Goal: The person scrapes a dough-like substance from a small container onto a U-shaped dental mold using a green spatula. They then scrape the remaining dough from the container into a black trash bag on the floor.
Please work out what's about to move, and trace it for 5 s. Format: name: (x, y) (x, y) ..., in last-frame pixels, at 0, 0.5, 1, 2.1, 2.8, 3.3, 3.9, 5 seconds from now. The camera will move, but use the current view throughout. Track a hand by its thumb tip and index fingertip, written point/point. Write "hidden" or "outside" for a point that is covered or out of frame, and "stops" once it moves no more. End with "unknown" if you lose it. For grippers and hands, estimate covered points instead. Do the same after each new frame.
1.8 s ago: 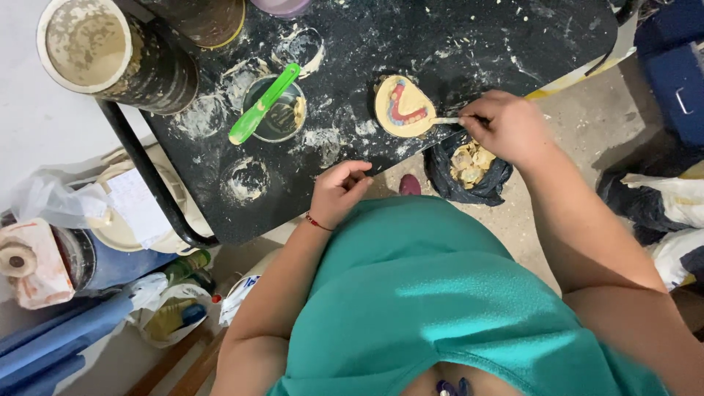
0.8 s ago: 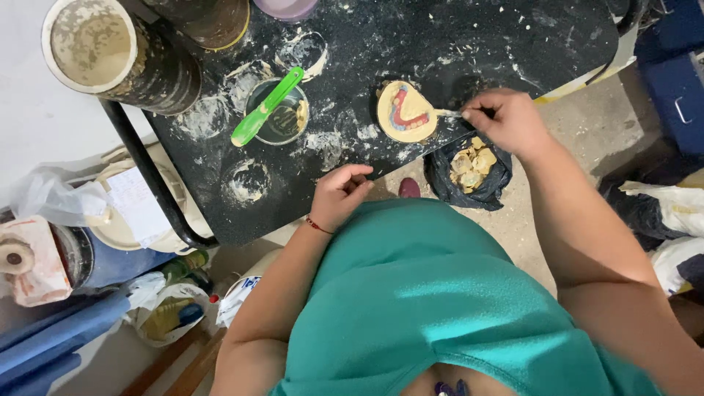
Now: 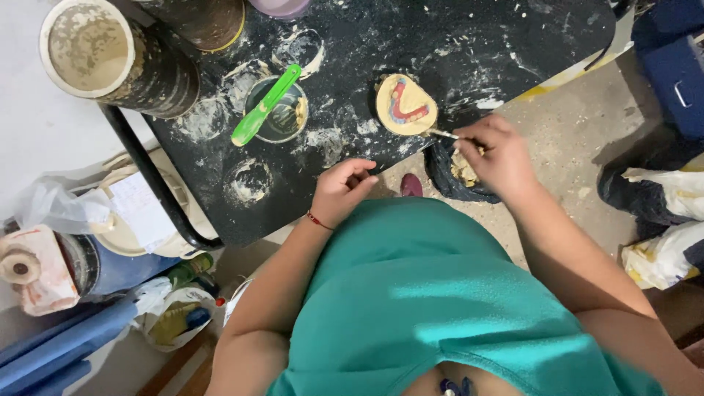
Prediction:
thin metal sculpting tool: (460, 139) (404, 122) (341, 102) (470, 123) (465, 84) (469, 95) (469, 98) (474, 95)
left hand: (376, 179)/(375, 166) (317, 117)/(267, 51) (322, 112)/(267, 56) (414, 156)/(379, 56) (415, 163)/(367, 89) (409, 180)/(392, 114) (426, 195)/(433, 160) (266, 138)/(275, 131)
right hand: (456, 145)/(456, 136) (326, 123)/(324, 117) (351, 112)/(341, 100) (472, 115)/(465, 128) (469, 69)/(455, 83) (475, 79)/(460, 91) (471, 81)/(459, 96) (454, 99)/(473, 100)

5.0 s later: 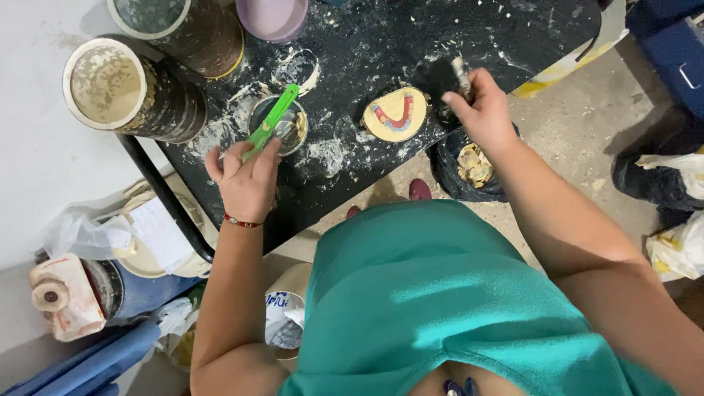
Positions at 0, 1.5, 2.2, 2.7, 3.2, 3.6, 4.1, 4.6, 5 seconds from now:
thin metal sculpting tool: (465, 90) hidden (328, 178) (391, 171) (422, 170) (439, 142) (380, 159) (330, 140) (336, 129)
left hand: (269, 148)/(276, 141) (325, 198)/(312, 174) (306, 138)/(265, 81) (344, 178)/(302, 132) (362, 193)/(335, 149) (363, 194)/(341, 154) (304, 157)/(255, 115) (306, 136)/(258, 82) (308, 136)/(265, 81)
right hand: (446, 96)/(465, 95) (440, 177)/(432, 119) (339, 163)/(330, 166) (398, 158)/(392, 155) (423, 158)/(424, 157) (440, 135)/(438, 131) (384, 162)/(365, 159) (332, 158)/(325, 151) (329, 149)/(320, 133)

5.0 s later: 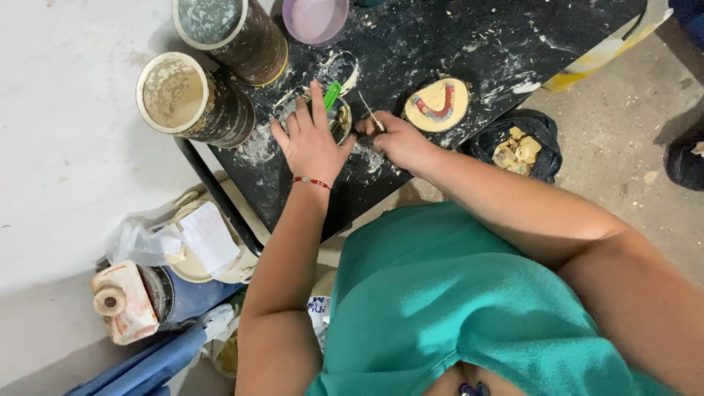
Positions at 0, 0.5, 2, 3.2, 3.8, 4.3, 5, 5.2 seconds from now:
yellow plaster dental mold with U-shaped denture: (437, 105) (437, 105) (437, 105) (444, 109) (505, 101) outside outside outside
thin metal sculpting tool: (381, 126) (453, 101) (387, 161) outside (539, 11) stops
left hand: (350, 137)/(312, 85) (400, 171)/(351, 125) (348, 143)/(304, 90) (444, 143)/(444, 66) (499, 139)/(523, 54) outside outside outside
right hand: (372, 147)/(362, 133) (449, 111)/(442, 72) (393, 154)/(381, 146) (527, 9)/outside outside outside outside outside

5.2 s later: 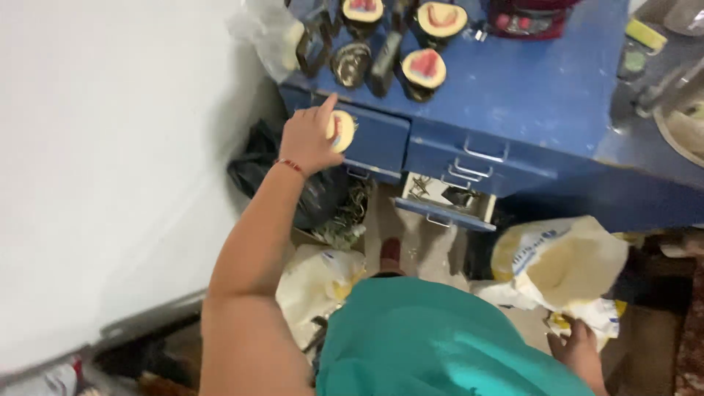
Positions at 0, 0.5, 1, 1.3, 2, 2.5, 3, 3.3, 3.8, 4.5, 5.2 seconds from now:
yellow plaster dental mold with U-shaped denture: (337, 131) (357, 57) (348, 55) (348, 55) (348, 55) hidden hidden hidden hidden hidden hidden
left hand: (341, 156)/(335, 96) (353, 76)/(367, 23) (356, 87)/(344, 19) (359, 208)/(345, 186) outside outside outside outside outside outside outside
right hand: (550, 336)/(563, 317) (534, 261)/(548, 240) (525, 218)/(534, 197) (530, 213)/(529, 215) (398, 349)/(342, 357) outside outside outside outside outside outside

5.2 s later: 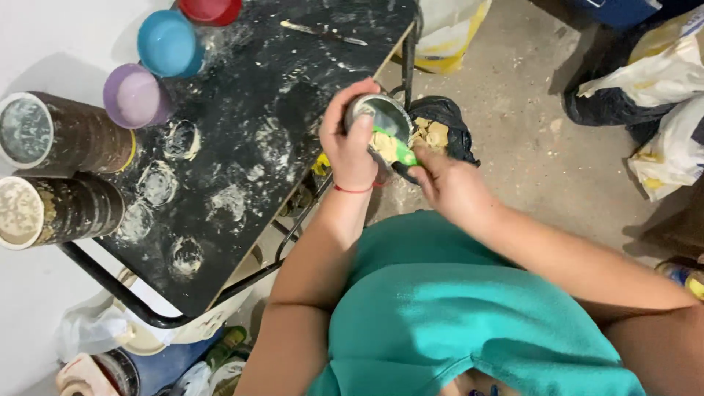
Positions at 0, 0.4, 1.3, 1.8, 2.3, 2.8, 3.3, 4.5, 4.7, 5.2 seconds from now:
green plastic spatula: (404, 155) (526, 94) (468, 88) (484, 99) (510, 46) (482, 86) (501, 83) (526, 72) (492, 95) (512, 105)
small gray mixing cup: (378, 125) (467, 87) (474, 34) (393, 57) (409, 62) (445, 93) (456, 97) (465, 91) (461, 100) (459, 76)
left hand: (374, 115)/(369, 86) (439, 61)/(450, 50) (456, 32)/(471, 1) (360, 38)/(372, 35) (393, 79)/(386, 37) (444, 69)/(450, 54) (455, 59)/(473, 52) (444, 16)/(477, 53) (455, 24)/(477, 59) (456, 28)/(469, 47)
right hand: (406, 173)/(413, 154) (513, 133)/(510, 112) (460, 124)/(450, 115) (497, 122)/(494, 115) (511, 87)/(512, 68) (492, 117)/(491, 110) (506, 125)/(497, 102) (515, 104)/(522, 85) (488, 114)/(481, 98) (509, 128)/(504, 112)

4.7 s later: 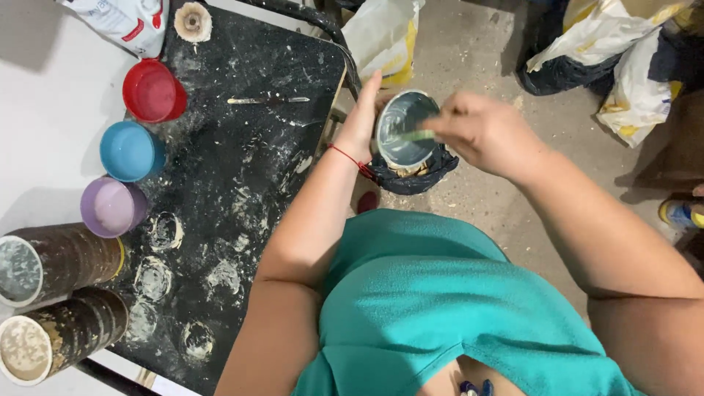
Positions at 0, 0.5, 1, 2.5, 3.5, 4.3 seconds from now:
green plastic spatula: (424, 134) (449, 131) (464, 125) (428, 118) (405, 154) (465, 87)
small gray mixing cup: (407, 130) (398, 111) (400, 120) (398, 118) (384, 98) (325, 135)
left hand: (378, 70)/(410, 89) (380, 72)/(399, 82) (393, 83)/(401, 85) (369, 85)/(390, 79) (367, 108)/(372, 74) (288, 129)/(306, 111)
right hand: (433, 138)/(422, 126) (459, 141)/(450, 128) (484, 117)/(467, 120) (441, 130)/(435, 114) (420, 172)/(415, 184) (469, 101)/(467, 97)

